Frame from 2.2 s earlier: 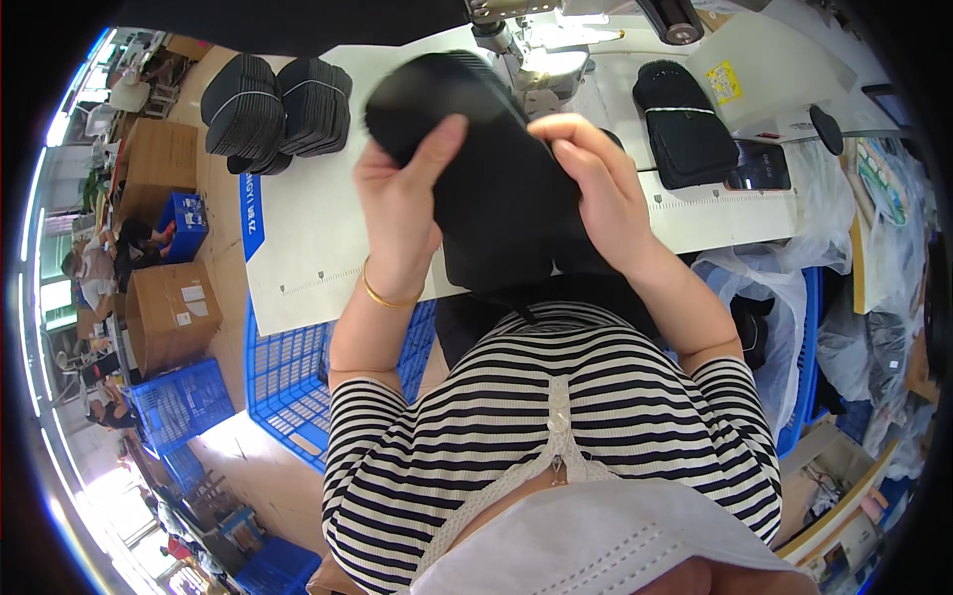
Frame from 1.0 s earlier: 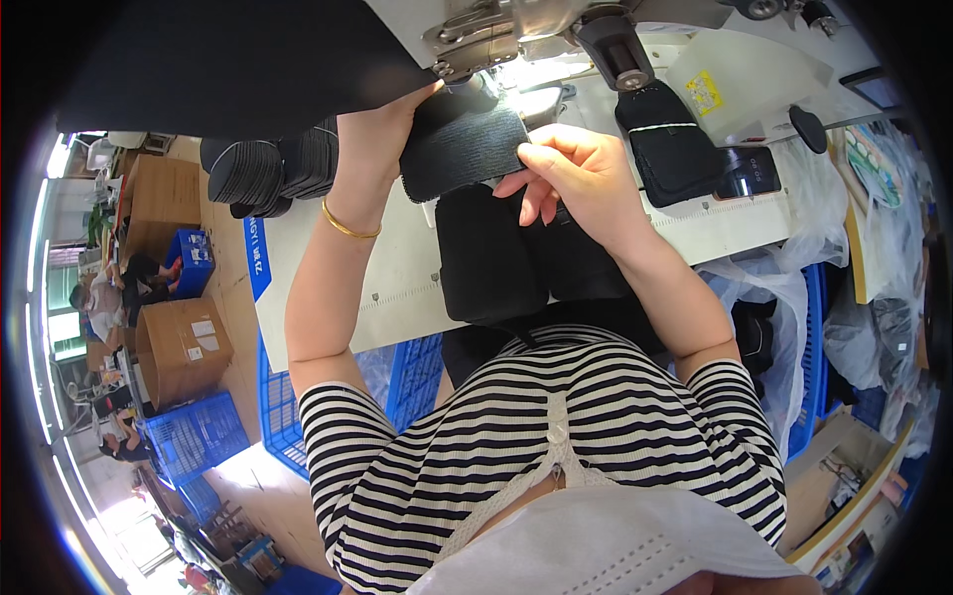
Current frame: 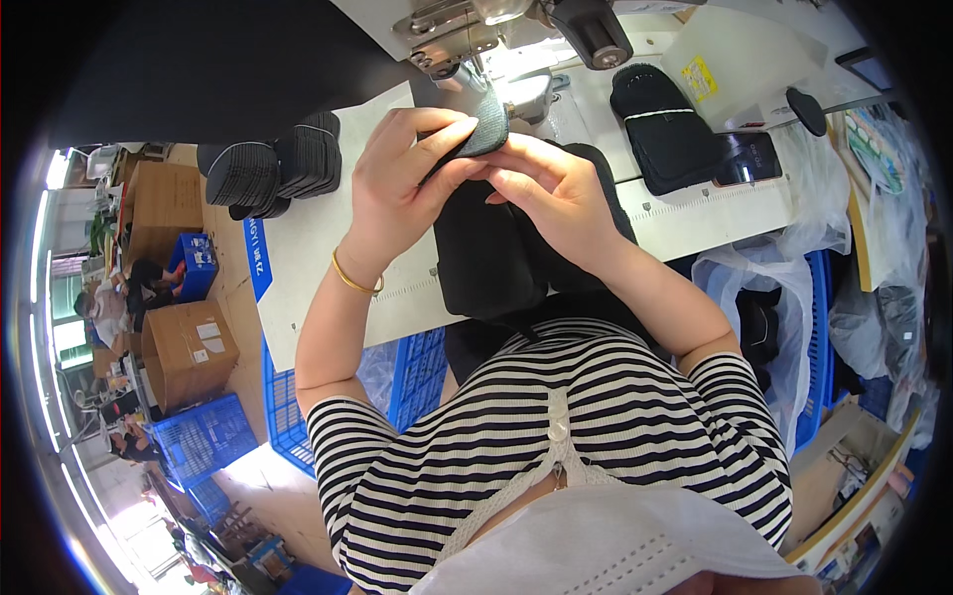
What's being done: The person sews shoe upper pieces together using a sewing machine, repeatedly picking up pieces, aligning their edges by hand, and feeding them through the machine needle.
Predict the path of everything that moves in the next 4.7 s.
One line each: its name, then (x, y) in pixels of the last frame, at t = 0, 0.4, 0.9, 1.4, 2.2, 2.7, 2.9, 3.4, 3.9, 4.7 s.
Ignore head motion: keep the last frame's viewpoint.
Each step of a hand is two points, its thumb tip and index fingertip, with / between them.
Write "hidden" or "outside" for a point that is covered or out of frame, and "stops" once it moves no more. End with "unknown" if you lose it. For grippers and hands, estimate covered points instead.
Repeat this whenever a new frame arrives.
black layered shoe upper piece: (471, 119) (470, 116) (462, 114) (456, 106) (426, 90) (422, 85) (416, 90) (408, 90) (419, 108) (438, 128)
left hand: (476, 164)/(470, 122) (468, 159)/(466, 124) (465, 170)/(483, 140) (453, 175)/(476, 138) (456, 142)/(470, 103) (459, 136)/(468, 95) (465, 150)/(471, 107) (466, 144)/(473, 105) (431, 166)/(469, 123) (476, 187)/(497, 140)
right hand: (495, 172)/(476, 146) (491, 174)/(466, 148) (496, 168)/(459, 162) (479, 169)/(445, 155) (464, 155)/(438, 125) (465, 160)/(435, 112) (472, 163)/(441, 119) (470, 154)/(446, 116) (463, 162)/(436, 152) (514, 174)/(488, 177)

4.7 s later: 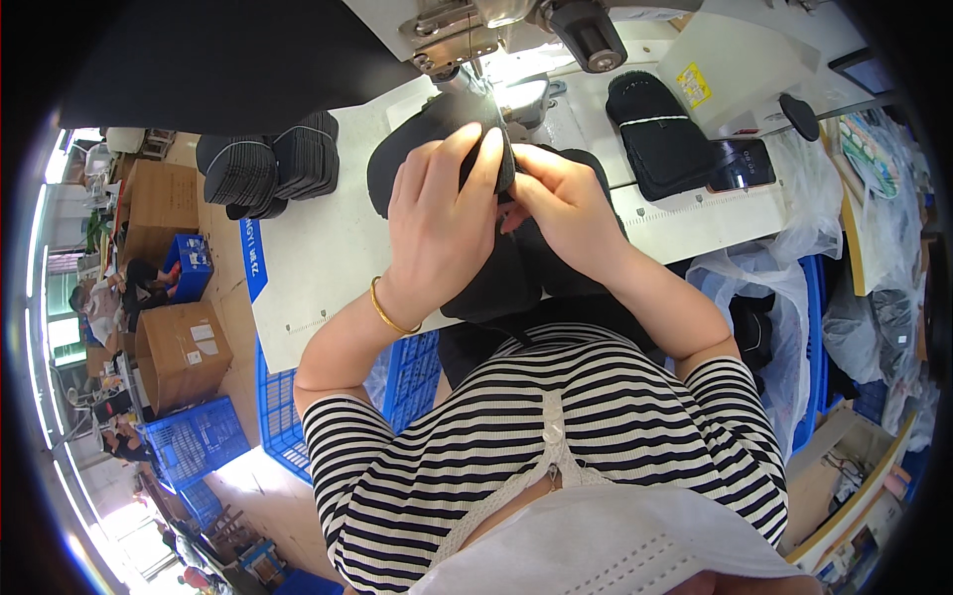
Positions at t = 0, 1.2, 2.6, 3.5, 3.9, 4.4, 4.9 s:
black layered shoe upper piece: (435, 131) (438, 140) (383, 123) (439, 113) (437, 128) (444, 138) (415, 104)
left hand: (471, 189)/(493, 143) (473, 196)/(489, 170) (465, 141)/(470, 105) (426, 145)/(438, 109) (469, 171)/(484, 138) (476, 192)/(490, 156) (473, 135)/(478, 125)
right hand: (508, 177)/(482, 180) (508, 180)/(519, 208) (499, 156)/(490, 173) (499, 165)/(489, 172) (486, 178)/(493, 187) (498, 174)/(505, 185) (493, 140)/(497, 163)

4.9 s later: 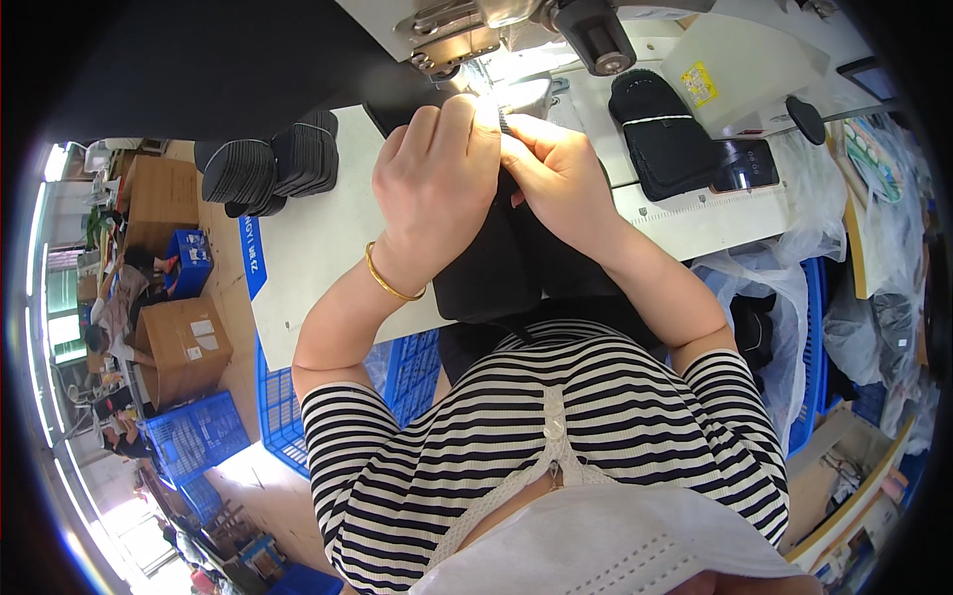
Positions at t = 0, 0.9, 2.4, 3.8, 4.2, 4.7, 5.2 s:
black layered shoe upper piece: (417, 101) (454, 108) (399, 208) hidden hidden hidden hidden
black layered shoe upper piece: hidden hidden (472, 250) (431, 204) (440, 202) (447, 156) (448, 133)
left hand: (475, 134)/(481, 123) (450, 156)/(454, 114) (392, 226)/(364, 199) (429, 189)/(422, 169) (423, 184)/(408, 164) (427, 110)/(414, 90) (435, 77)/(422, 69)
right hand: (495, 139)/(499, 161) (474, 155)/(475, 146) (554, 200)/(564, 171) (520, 202)/(504, 188) (536, 221)/(537, 218) (521, 172)/(508, 174) (518, 136)/(508, 153)

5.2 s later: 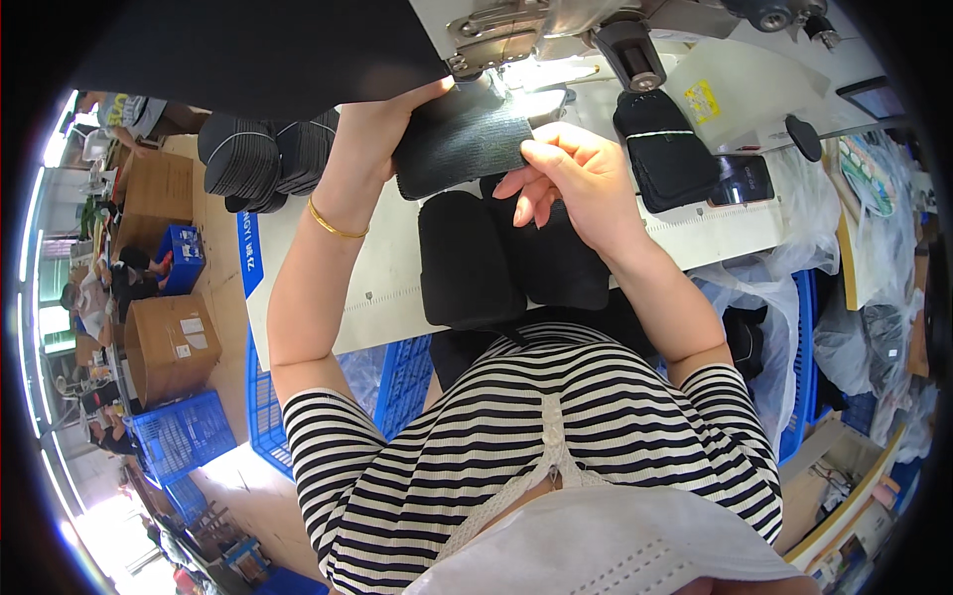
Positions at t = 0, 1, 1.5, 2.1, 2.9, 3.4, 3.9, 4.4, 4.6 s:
black layered shoe upper piece: (462, 137) (485, 120) (471, 121) (464, 114) (437, 98) (444, 90) (450, 93) (436, 113) (440, 118)
left hand: (449, 81)/(436, 73) (491, 171)/(496, 139) (479, 177)/(502, 149) (475, 181)/(496, 147) (472, 152)/(489, 122) (470, 139)/(482, 108) (455, 135)/(467, 100) (470, 165)/(492, 129) (481, 170)/(498, 132)
right hand: (530, 144)/(518, 161) (516, 167)/(493, 150) (506, 175)/(474, 174) (498, 177)/(464, 173) (488, 154)/(459, 138) (480, 149)/(455, 128) (483, 157)/(461, 129) (492, 168)/(472, 158) (504, 166)/(483, 154)

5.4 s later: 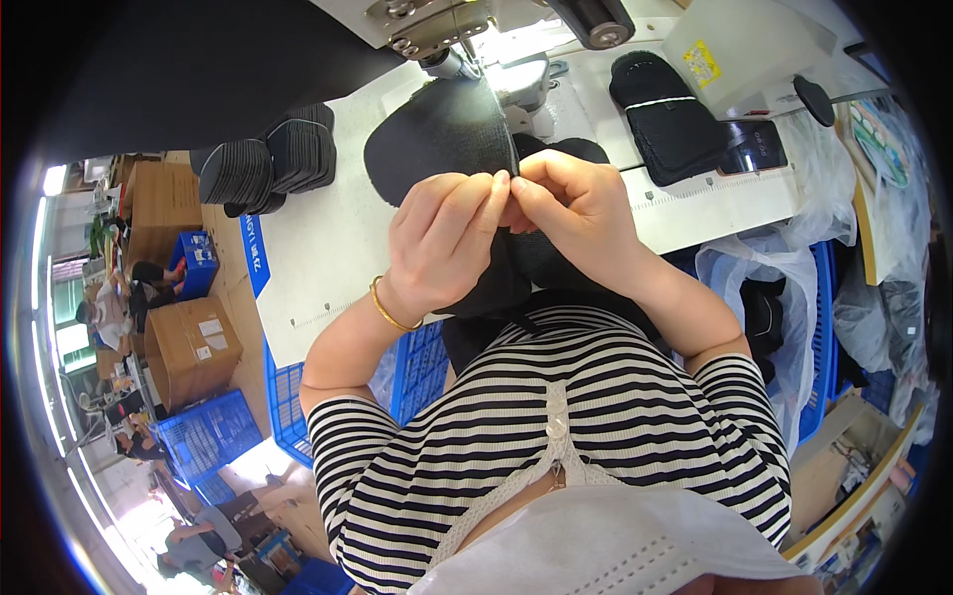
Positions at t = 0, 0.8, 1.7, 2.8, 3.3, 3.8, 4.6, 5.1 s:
black layered shoe upper piece: (442, 141) (417, 118) (354, 124) (424, 104) (416, 99) (410, 97) (433, 119) (410, 90)
left hand: (482, 210)/(502, 178) (470, 170)/(485, 142) (458, 116)/(464, 90) (410, 125)/(417, 82) (412, 144)/(453, 101) (440, 158)/(480, 114) (479, 183)/(487, 138) (465, 131)/(474, 111)
right hand: (513, 182)/(510, 197) (513, 148)/(503, 168) (512, 137)/(499, 147) (465, 152)/(458, 153) (424, 141)/(411, 162) (456, 151)/(443, 172) (493, 154)/(487, 163) (482, 130)/(482, 151)

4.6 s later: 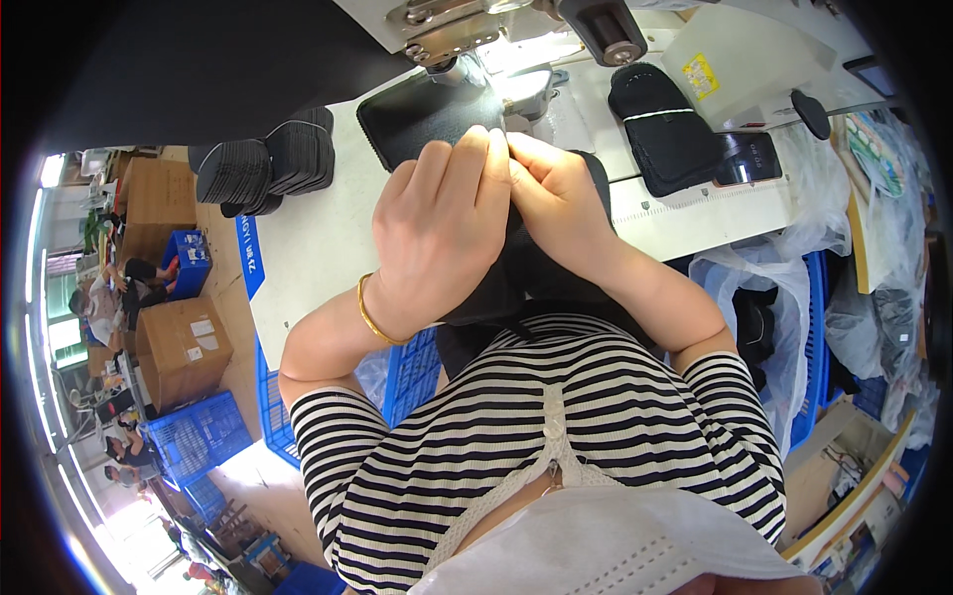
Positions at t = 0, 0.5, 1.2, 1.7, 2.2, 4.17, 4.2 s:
black layered shoe upper piece: (436, 126) (414, 96) (416, 136) (433, 241) (442, 246) hidden hidden
black layered shoe upper piece: (491, 290) (491, 290) (491, 290) hidden hidden (485, 244) (479, 245)
black fabric shoe piece: (563, 275) (563, 275) (563, 275) (563, 275) (563, 275) (568, 214) (580, 213)
left hand: (480, 191)/(490, 147) (468, 139)/(477, 119) (382, 171)/(385, 137) (367, 258)/(383, 229) (368, 257)/(392, 233) (481, 210)/(445, 173) (471, 204)/(436, 171)
right hand: (495, 163)/(488, 172) (484, 139)/(483, 159) (482, 172)/(472, 154) (496, 193)/(486, 183) (507, 183)/(484, 177) (599, 185)/(614, 174) (614, 181)/(632, 170)

